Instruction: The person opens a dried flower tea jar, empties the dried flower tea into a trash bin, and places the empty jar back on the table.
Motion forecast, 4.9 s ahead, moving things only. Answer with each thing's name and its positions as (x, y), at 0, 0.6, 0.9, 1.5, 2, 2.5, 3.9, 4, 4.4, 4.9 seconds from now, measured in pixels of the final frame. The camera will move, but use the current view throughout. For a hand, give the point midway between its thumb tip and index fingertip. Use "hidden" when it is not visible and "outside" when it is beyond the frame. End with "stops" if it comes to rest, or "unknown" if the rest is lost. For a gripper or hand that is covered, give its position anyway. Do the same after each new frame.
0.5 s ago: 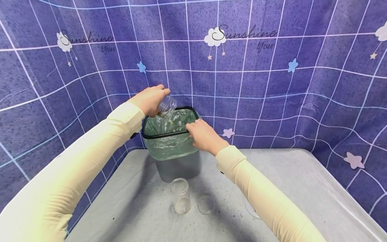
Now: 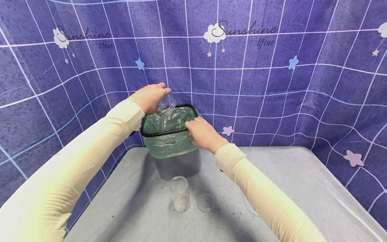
clear plastic flower tea jar: (165, 104) (165, 106) (167, 108) (169, 110) (168, 109) (167, 103) (153, 100) stops
left hand: (157, 101) (160, 102) (167, 103) (170, 105) (167, 104) (159, 99) (145, 103) (146, 104) stops

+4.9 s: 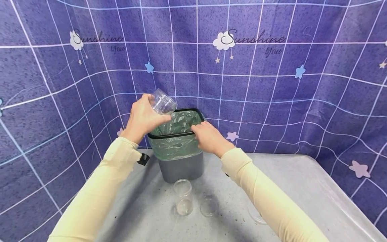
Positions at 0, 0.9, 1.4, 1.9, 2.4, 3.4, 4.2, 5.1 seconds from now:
clear plastic flower tea jar: (163, 104) (158, 110) (157, 120) (159, 128) (163, 138) (164, 148) (179, 154) (205, 166)
left hand: (158, 107) (156, 113) (155, 122) (156, 132) (161, 142) (163, 152) (176, 156) (202, 167)
right hand: (194, 139) (191, 137) (189, 137) (187, 137) (189, 133) (201, 135) (224, 142) (248, 150)

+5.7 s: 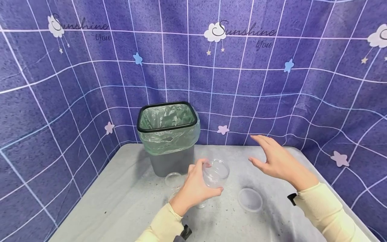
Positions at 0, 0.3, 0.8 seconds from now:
clear plastic flower tea jar: (215, 173) (223, 182) (226, 189)
left hand: (211, 176) (218, 183) (221, 192)

